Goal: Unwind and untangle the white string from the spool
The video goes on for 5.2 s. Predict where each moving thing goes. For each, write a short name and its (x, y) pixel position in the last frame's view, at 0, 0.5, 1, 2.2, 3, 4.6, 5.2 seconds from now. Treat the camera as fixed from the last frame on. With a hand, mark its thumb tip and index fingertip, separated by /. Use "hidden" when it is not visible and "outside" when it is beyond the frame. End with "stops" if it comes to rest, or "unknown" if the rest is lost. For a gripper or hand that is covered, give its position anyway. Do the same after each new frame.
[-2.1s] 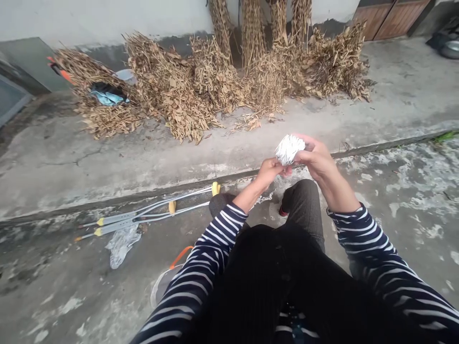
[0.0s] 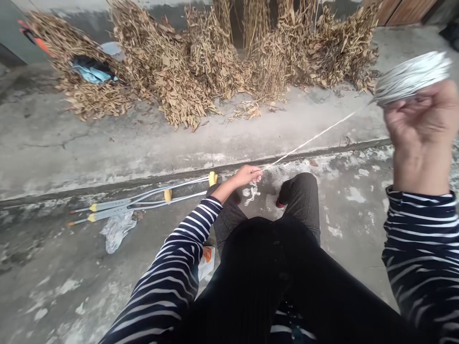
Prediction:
spool of white string: (412, 78) (391, 81) (366, 85) (290, 163) (357, 127) hidden hidden
loose strand of white string: (264, 170) (254, 157) (243, 197) (260, 188) (258, 178) (255, 153) (256, 173)
left hand: (266, 173)/(260, 179) (254, 158)/(251, 162) (276, 145)/(279, 136) (274, 171)/(276, 174) (260, 182)/(261, 183) (258, 153)/(257, 159) unknown

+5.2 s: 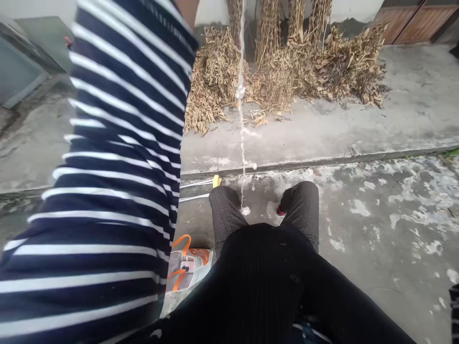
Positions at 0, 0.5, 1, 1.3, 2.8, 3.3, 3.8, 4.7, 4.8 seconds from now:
spool of white string: hidden (346, 117) (301, 133) (311, 125) (331, 124) (371, 103) (314, 132) (293, 148) (294, 148)
loose strand of white string: (258, 179) (258, 195) (271, 189) (279, 171) (282, 168) (272, 177) (256, 202) (265, 186) (263, 187)

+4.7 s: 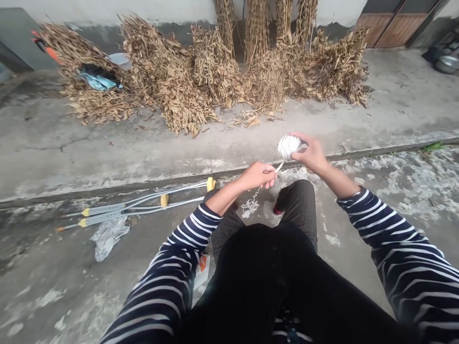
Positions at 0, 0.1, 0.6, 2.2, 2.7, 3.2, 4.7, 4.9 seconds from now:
spool of white string: (289, 147) (289, 148) (281, 169) hidden hidden (309, 135) (375, 89) (302, 129)
loose strand of white string: (262, 186) (260, 187) (255, 180) (256, 158) (259, 172) (264, 197) (247, 170) (245, 184)
left hand: (275, 177)/(276, 182) (272, 176)/(272, 182) (268, 155)/(267, 158) (256, 151)/(259, 154) unknown
right hand: (293, 155)/(289, 137) (291, 158)/(286, 139) (289, 175)/(276, 161) unknown

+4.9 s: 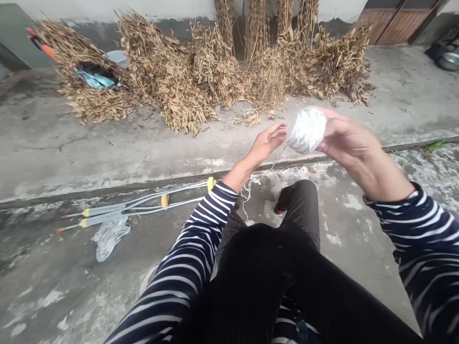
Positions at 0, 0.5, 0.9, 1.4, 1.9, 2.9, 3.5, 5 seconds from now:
spool of white string: (307, 130) (299, 138) (295, 147) (312, 139) (291, 156) (286, 156) (283, 170) hidden
loose strand of white string: (248, 186) (268, 185) (264, 189) (258, 192) (271, 192) (254, 196) (257, 190) (264, 199)
left hand: (285, 141)/(286, 128) (273, 167)/(275, 170) (268, 181)/(270, 187) (257, 167)/(262, 165) (281, 155)/(283, 147) (266, 169)/(264, 178) (275, 149)/(276, 156) (270, 187)/(268, 191)
right hand: (316, 137)/(307, 116) (305, 145)/(299, 128) (301, 152)/(299, 134) (316, 143)/(314, 125) (302, 158)/(293, 144) (289, 163)/(280, 149) (292, 175)/(278, 147) unknown

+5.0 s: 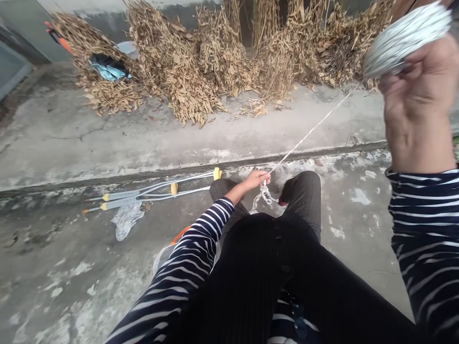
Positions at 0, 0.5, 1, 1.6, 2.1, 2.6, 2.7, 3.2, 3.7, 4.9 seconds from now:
spool of white string: hidden hidden hidden (305, 87) (344, 55) (401, 8) (301, 102) (294, 125) (277, 151) (402, 30)
loose strand of white string: (266, 187) (232, 161) (252, 178) (279, 160) (254, 168) (263, 168) (263, 168) (269, 174) (251, 167) (263, 179)
left hand: (272, 177)/(270, 181) (238, 152)/(237, 154) (279, 131)/(281, 128) (293, 127)/(294, 137) (258, 165)/(255, 172) (269, 148)/(270, 138) (296, 130)/(293, 114) (276, 161)/(275, 169) (272, 119)/(273, 123) (270, 178)/(267, 183)

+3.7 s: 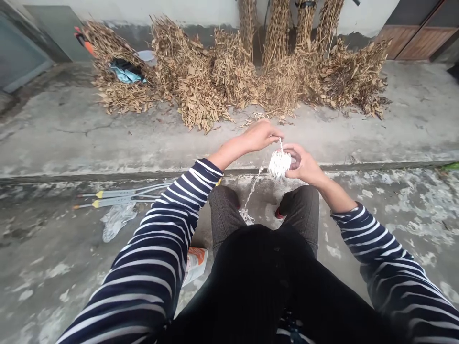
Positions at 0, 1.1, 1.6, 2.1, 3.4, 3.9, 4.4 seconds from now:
spool of white string: (280, 164) (395, 74) (398, 77) (402, 80) (290, 174) (309, 152) (347, 135)
loose strand of white string: (257, 178) (265, 190) (268, 129) (267, 184) (266, 205) (267, 200) (260, 192)
left hand: (278, 134)/(278, 138) (270, 189)/(267, 194) (266, 161)/(261, 167) (263, 179)/(259, 181) (274, 190)/(277, 193) (271, 189)/(272, 194) (260, 182)/(261, 181)
right hand: (284, 174)/(280, 150) (393, 98)/(411, 82) unknown

